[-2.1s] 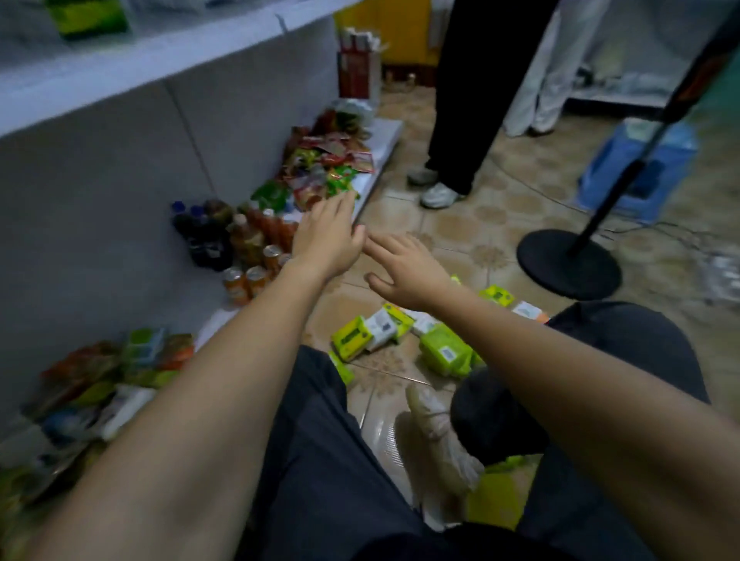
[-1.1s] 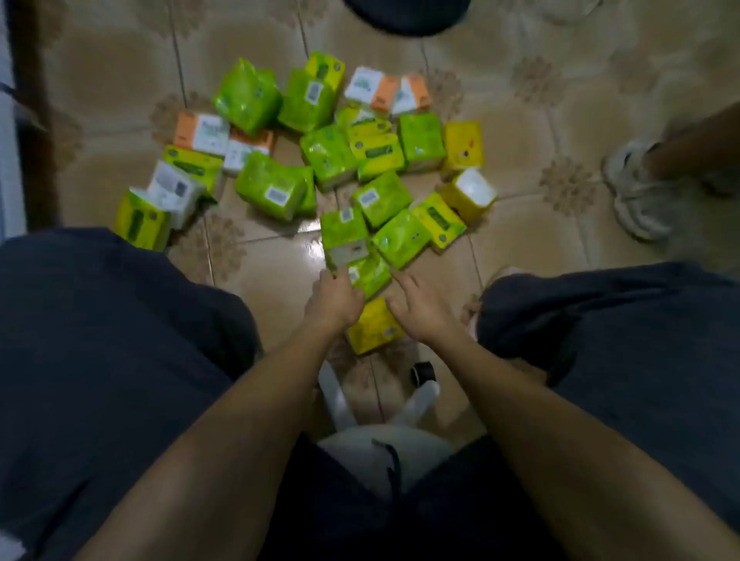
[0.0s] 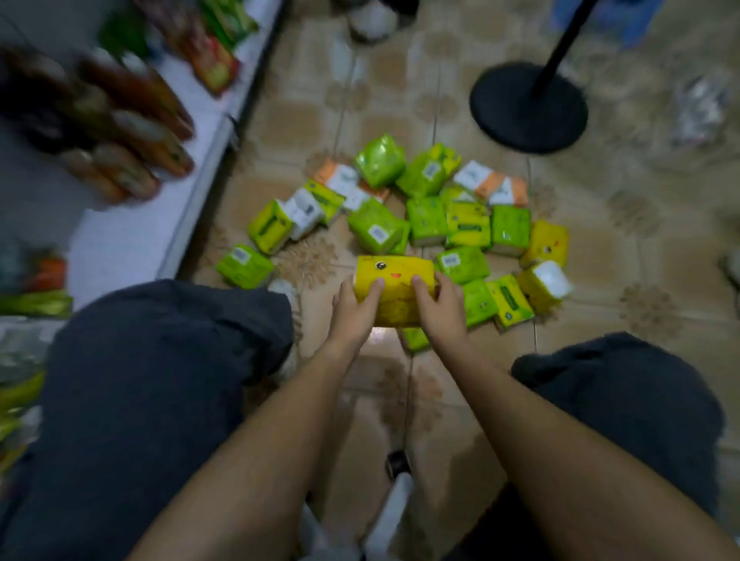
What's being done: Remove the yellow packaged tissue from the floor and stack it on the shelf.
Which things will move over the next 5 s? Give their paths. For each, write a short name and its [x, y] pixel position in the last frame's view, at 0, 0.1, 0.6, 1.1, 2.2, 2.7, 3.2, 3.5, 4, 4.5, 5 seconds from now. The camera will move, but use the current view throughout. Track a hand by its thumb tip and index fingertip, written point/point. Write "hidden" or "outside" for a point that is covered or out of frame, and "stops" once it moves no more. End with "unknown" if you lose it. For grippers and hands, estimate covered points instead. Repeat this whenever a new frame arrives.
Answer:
yellow tissue pack: [394, 289] [358, 240] hidden hidden hidden hidden hidden hidden hidden hidden hidden
yellow tissue pack: [543, 286] [543, 286] hidden hidden hidden hidden hidden hidden hidden [549, 279] [554, 274]
left hand: [390, 275]/[369, 274] [330, 233]/[322, 224] unknown
right hand: [414, 278]/[429, 270] [392, 226]/[401, 211] unknown

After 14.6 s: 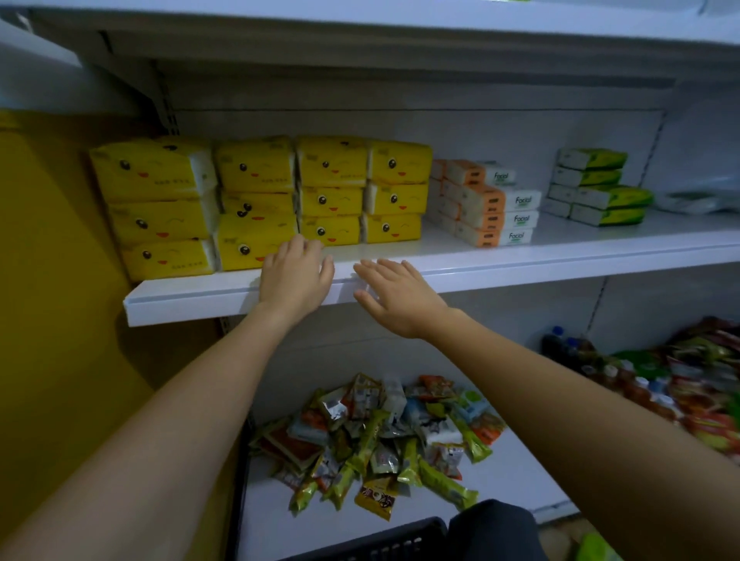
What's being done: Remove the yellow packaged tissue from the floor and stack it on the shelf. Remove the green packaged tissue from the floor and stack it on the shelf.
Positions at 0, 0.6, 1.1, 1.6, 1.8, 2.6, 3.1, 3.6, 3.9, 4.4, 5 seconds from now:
left hand: [325, 253]/[315, 242] [624, 405]/[619, 362] outside outside outside outside outside outside outside outside outside
right hand: [355, 289]/[354, 259] [668, 435]/[670, 390] outside outside outside outside outside outside outside outside outside

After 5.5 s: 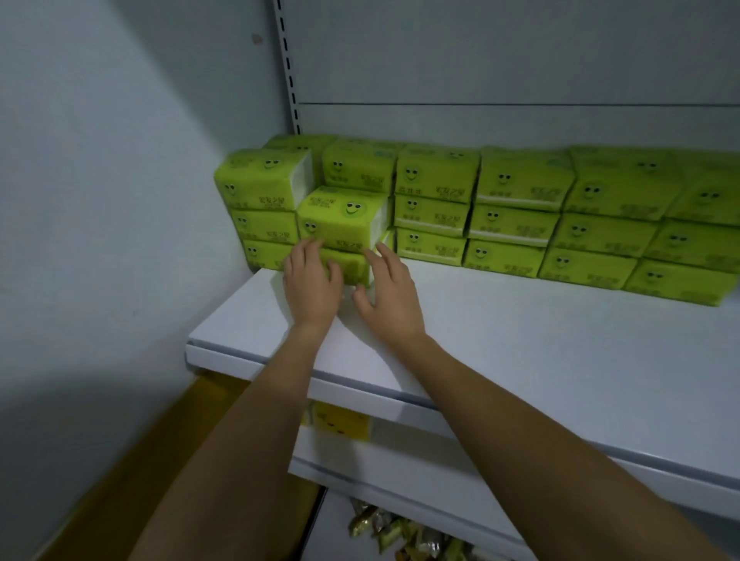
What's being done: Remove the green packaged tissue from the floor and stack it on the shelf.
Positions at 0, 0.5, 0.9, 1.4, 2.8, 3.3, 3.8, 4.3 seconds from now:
green tissue pack: outside outside outside outside outside hidden [623, 496] [332, 203]
left hand: [328, 263]/[320, 247] [612, 444]/[591, 392] outside outside unknown
right hand: [359, 288]/[365, 256] outside/[656, 497] unknown

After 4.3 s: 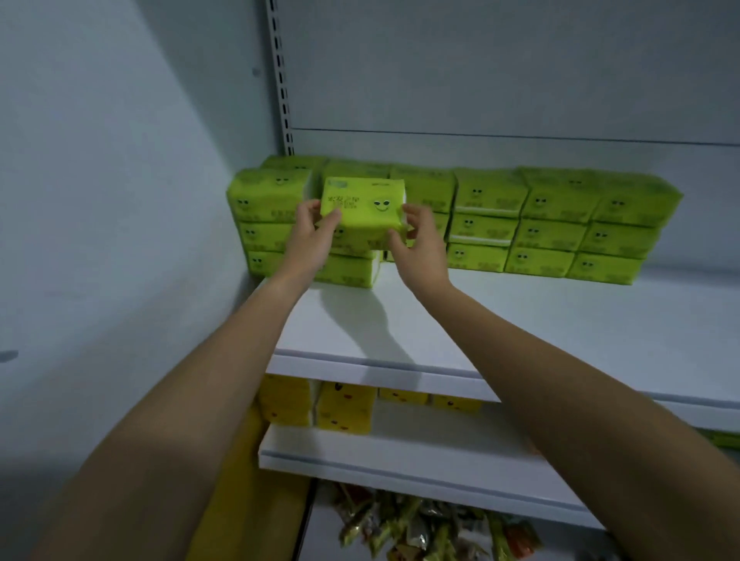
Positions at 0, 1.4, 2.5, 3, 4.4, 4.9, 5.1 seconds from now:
green tissue pack: [363, 212] [339, 196] stops
green tissue pack: hidden hidden outside outside [733, 425] [432, 301] [422, 282]
left hand: [336, 208]/[326, 205] [692, 504]/[671, 440] outside outside [677, 388]/[633, 352] [422, 304]/[396, 280] [406, 292]/[380, 266]
right hand: [391, 229]/[404, 206] outside outside outside outside [459, 309]/[466, 281] [447, 297]/[461, 270]

